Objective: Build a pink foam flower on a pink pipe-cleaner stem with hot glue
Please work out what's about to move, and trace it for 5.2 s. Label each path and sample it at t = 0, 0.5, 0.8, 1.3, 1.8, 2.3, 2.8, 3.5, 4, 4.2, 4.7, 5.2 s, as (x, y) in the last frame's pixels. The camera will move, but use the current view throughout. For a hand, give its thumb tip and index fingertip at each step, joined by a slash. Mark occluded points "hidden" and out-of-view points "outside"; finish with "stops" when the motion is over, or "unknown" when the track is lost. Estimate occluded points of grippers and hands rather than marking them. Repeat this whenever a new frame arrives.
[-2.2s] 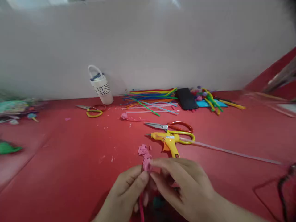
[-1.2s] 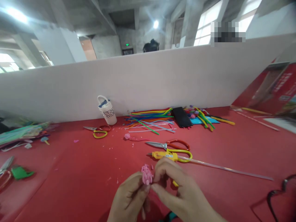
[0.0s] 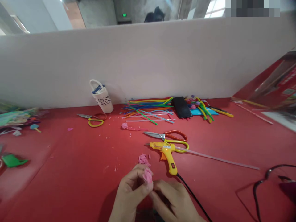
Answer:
pink foam flower on pipe-cleaner stem: (148, 176) (154, 178) (153, 178) (153, 180) (154, 181) (155, 186) (155, 186) (152, 195) (156, 199) (156, 200) (156, 200) (150, 187)
left hand: (153, 182)/(151, 180) (157, 183)/(158, 191) (157, 183)/(158, 192) (156, 185)/(158, 195) (155, 185)/(160, 194) (152, 192)/(155, 204) (154, 193)/(158, 201) (151, 195)/(154, 204) (156, 200)/(161, 204) (155, 201)/(160, 206) (157, 199)/(161, 206) (151, 192)/(153, 204)
right hand: (154, 191)/(154, 204) (161, 185)/(158, 183) (160, 185)/(156, 184) (161, 187)/(157, 186) (165, 187)/(159, 185) (166, 192)/(160, 188) (167, 193)/(160, 191) (172, 203)/(167, 201) (172, 209)/(161, 204) (168, 210)/(160, 206) (171, 210)/(161, 205) (170, 197)/(165, 198)

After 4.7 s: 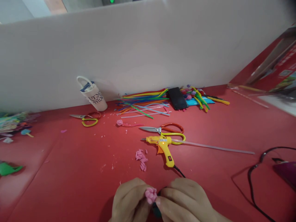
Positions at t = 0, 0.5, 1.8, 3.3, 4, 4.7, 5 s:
pink foam flower on pipe-cleaner stem: (151, 196) (146, 183) (134, 160) (132, 157) (127, 155) stops
yellow hot glue gun: (162, 143) (162, 143) (171, 144) (166, 167) (160, 155) (155, 148) (155, 146)
left hand: (152, 195)/(157, 200) (146, 188)/(150, 198) (134, 160)/(138, 171) (132, 157)/(136, 168) (127, 155)/(132, 165) stops
right hand: (165, 206)/(155, 200) (164, 192)/(159, 195) (163, 156)/(161, 160) (160, 176)/(155, 173) unknown

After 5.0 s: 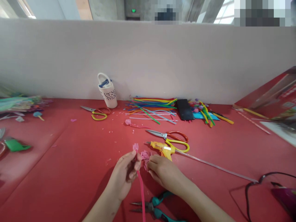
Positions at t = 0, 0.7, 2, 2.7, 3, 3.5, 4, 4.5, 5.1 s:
pink foam flower on pipe-cleaner stem: (136, 150) (144, 158) (146, 160) stops
pink foam petal: (147, 165) (150, 159) (148, 160) (148, 161) (148, 161) hidden hidden hidden hidden
left hand: (136, 152)/(140, 161) (145, 159)/(148, 170) (146, 161)/(150, 177) (146, 163)/(147, 177) (146, 163)/(148, 178) stops
right hand: (150, 169)/(147, 174) (154, 157)/(153, 161) (153, 165)/(148, 162) stops

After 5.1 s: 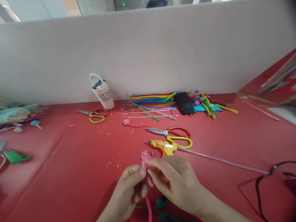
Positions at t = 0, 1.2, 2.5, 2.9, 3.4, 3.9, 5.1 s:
pink foam flower on pipe-cleaner stem: (145, 163) (145, 163) (140, 169) (144, 167) (140, 155) (143, 158) (140, 157)
left hand: (145, 167)/(149, 183) (145, 167)/(149, 183) (142, 167)/(148, 174) (149, 171)/(154, 171) (144, 162)/(148, 166) (143, 160)/(148, 167) (142, 159)/(147, 170)
right hand: (152, 171)/(147, 164) (152, 170)/(146, 164) (152, 165)/(150, 172) (150, 174)/(152, 184) (166, 152)/(175, 163) (168, 151)/(170, 154) unknown

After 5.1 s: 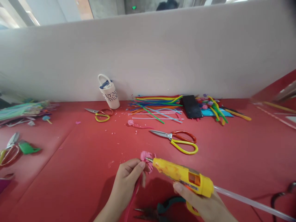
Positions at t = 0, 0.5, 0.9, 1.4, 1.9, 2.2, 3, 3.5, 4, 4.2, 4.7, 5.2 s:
pink foam flower on pipe-cleaner stem: (143, 158) (144, 158) (143, 158) (143, 157) (138, 156) (139, 155) (138, 152) (142, 155) (149, 160) (150, 162) stops
yellow hot glue gun: hidden hidden (186, 177) (185, 177) (182, 170) (179, 151) (172, 148) stops
pink foam petal: hidden hidden hidden hidden hidden hidden (147, 161) (152, 157) (155, 163) (153, 165) (153, 164) hidden
left hand: (145, 160)/(149, 172) (145, 161)/(149, 172) (145, 160)/(149, 172) (144, 160)/(149, 172) (139, 160)/(143, 171) (139, 160)/(144, 170) (139, 156)/(145, 164) (142, 158)/(147, 167) (151, 167)/(154, 179) (152, 168)/(155, 180) (152, 168)/(151, 184) (151, 169)/(149, 186)

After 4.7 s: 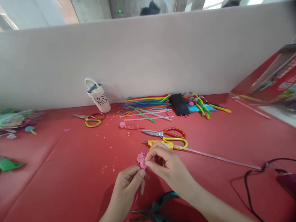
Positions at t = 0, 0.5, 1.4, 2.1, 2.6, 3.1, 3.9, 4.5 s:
pink foam flower on pipe-cleaner stem: (142, 163) (141, 163) (141, 165) (141, 166) (141, 166) (141, 166) (142, 168) (139, 173)
left hand: (144, 168)/(143, 184) (143, 169)/(142, 186) (140, 173)/(139, 189) (140, 173)/(137, 189) (140, 175)/(136, 190) (140, 174)/(136, 190) (140, 175)/(137, 192) (139, 174)/(147, 171)
right hand: (148, 161)/(147, 165) (149, 170)/(143, 165) (150, 170)/(143, 167) (150, 171)/(144, 168) (150, 170)/(143, 168) (151, 172)/(142, 168) (152, 172)/(144, 170) (144, 172)/(140, 178)

